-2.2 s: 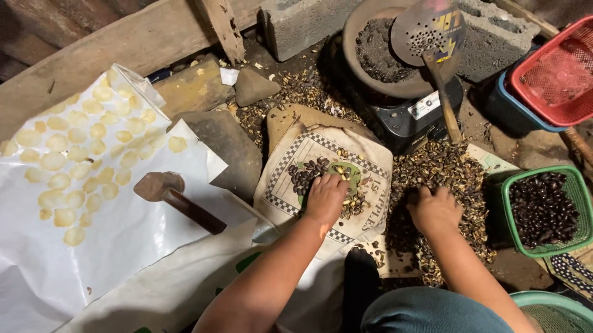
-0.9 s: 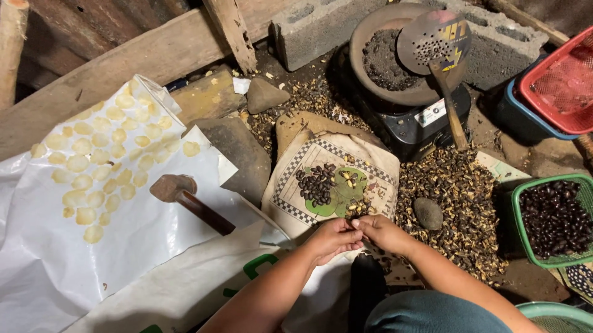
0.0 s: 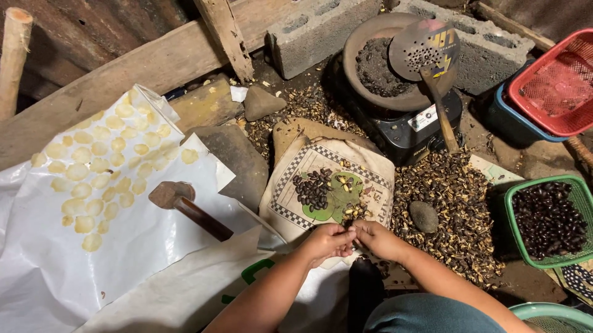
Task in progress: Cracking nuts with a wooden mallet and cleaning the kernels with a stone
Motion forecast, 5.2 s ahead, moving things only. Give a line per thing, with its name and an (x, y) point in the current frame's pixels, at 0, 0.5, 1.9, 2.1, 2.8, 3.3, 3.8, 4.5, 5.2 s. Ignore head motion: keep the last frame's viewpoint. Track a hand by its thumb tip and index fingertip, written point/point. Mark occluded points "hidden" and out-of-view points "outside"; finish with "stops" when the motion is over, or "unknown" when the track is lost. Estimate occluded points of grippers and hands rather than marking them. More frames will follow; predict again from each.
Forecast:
handful of pale nut kernels: (345, 182) (345, 182) (345, 182) (345, 182) (345, 182) (345, 182) (345, 182) (345, 182) (300, 233)
left hand: (355, 233)/(350, 237) (350, 238)/(349, 232) (356, 226)/(350, 217) (354, 230)/(353, 222) (318, 209)/(317, 229) (336, 222)/(326, 215) (339, 229)/(331, 222) (325, 222)/(330, 232) (304, 209)/(323, 216)
right hand: (354, 230)/(354, 242) (356, 229)/(355, 242) (355, 218)/(358, 234) (353, 218)/(364, 236) (356, 191)/(356, 184) (347, 208)/(341, 210) (339, 221)/(341, 236) (354, 175)/(355, 164) (352, 187)/(350, 184)

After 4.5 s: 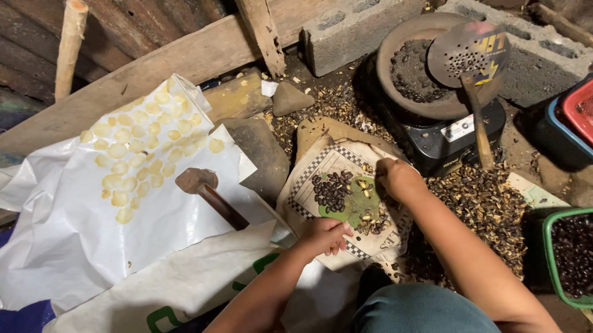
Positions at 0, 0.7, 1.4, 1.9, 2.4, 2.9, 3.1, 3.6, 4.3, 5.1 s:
wooden-handled mallet: (209, 194) (209, 194) (209, 194) (209, 194) (209, 194) (209, 194) (209, 194) (196, 185) (152, 139) (186, 165)
handful of pale nut kernels: (364, 187) (320, 232) (323, 232) (338, 231) (352, 230) (332, 211) (300, 173) hidden hidden hidden
left hand: (345, 224)/(349, 234) (325, 209)/(344, 217) (329, 206)/(333, 221) (366, 216)/(367, 214) (352, 228)/(356, 226) (337, 193)/(343, 201) (315, 150)/(325, 162) (97, 182)/(108, 177) (184, 165)/(186, 162) (167, 193)/(168, 189)
right hand: (380, 179)/(382, 168) (376, 191)/(375, 187) (363, 193)/(367, 187) (374, 220)/(377, 218) (371, 210)/(369, 207) (382, 198)/(369, 190) (442, 176)/(434, 161) (205, 194)/(217, 183) (179, 145)/(182, 156) (200, 177)/(218, 171)

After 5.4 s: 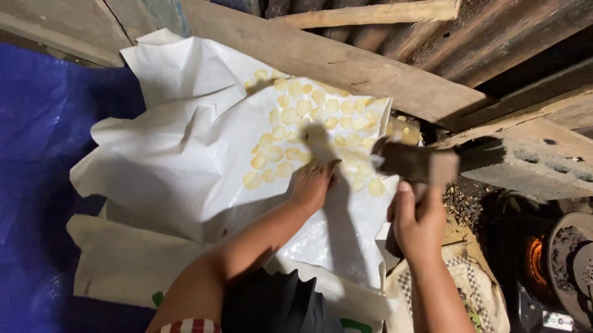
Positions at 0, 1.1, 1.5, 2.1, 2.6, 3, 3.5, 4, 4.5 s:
wooden-handled mallet: (417, 174) (347, 181) (358, 183) (339, 181) (349, 183) (316, 194) (315, 191) (302, 191) (303, 189)
left hand: (331, 178)/(336, 161) (298, 192)/(300, 188) (320, 192)/(317, 187) (294, 210)/(293, 189) (297, 193)/(296, 189) (279, 192)/(274, 191) (278, 194)/(277, 191) (270, 192)/(266, 188) (250, 201)/(252, 195)
right hand: (400, 178)/(402, 194) (340, 192)/(355, 193) (352, 192)/(362, 199) (334, 194)/(346, 197) (339, 194)/(355, 199) (313, 207)/(330, 206) (311, 205)/(330, 200) (300, 203)/(319, 198) (305, 205)/(322, 202)

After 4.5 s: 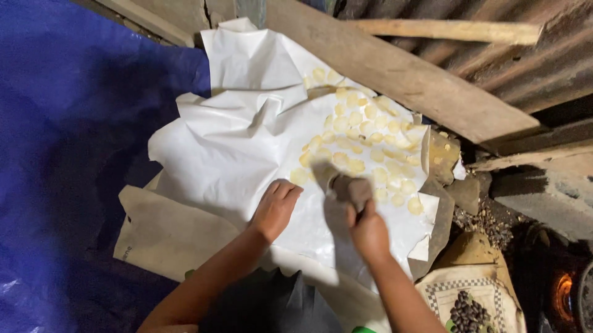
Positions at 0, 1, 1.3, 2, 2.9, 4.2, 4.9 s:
wooden-handled mallet: (354, 194) (357, 178) (338, 188) (322, 186) (376, 254) (455, 273) (454, 237)
left hand: (299, 196)/(301, 190) (304, 203)/(306, 196) (302, 198)/(300, 194) (288, 199)/(285, 196) (297, 201)/(291, 196) (426, 231)/(431, 228) (398, 222)/(397, 218)
right hand: (349, 210)/(364, 210) (346, 191)/(360, 196) (329, 203)/(345, 202) (316, 204)/(332, 201) (374, 273)/(390, 279) (476, 280)/(480, 292) (467, 241)/(480, 252)

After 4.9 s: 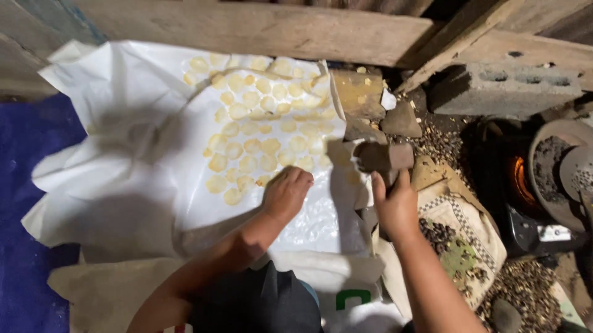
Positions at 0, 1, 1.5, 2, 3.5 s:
wooden-handled mallet: (386, 166) (317, 176) (317, 176) (317, 176) (352, 154)
left hand: (312, 183)/(309, 180) outside unknown
right hand: (371, 175)/(390, 178) (399, 244)/(403, 217) (574, 308)/outside (409, 280)/(419, 272) (339, 165)/(359, 165)

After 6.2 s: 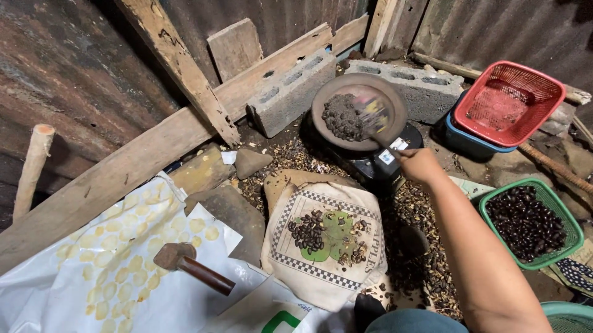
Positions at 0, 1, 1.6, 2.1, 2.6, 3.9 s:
small rounded grey stone: (413, 241) (413, 241) (413, 241) (416, 238) (370, 227) (341, 199)
perforated metal skimmer with wooden handle: (373, 123) (385, 113) (376, 126) stops
right hand: (400, 160)/(398, 155) (411, 160)/(412, 152) (339, 235)/(335, 228) (413, 251)/(422, 232) (381, 236)/(377, 213) (342, 203)/(345, 190)

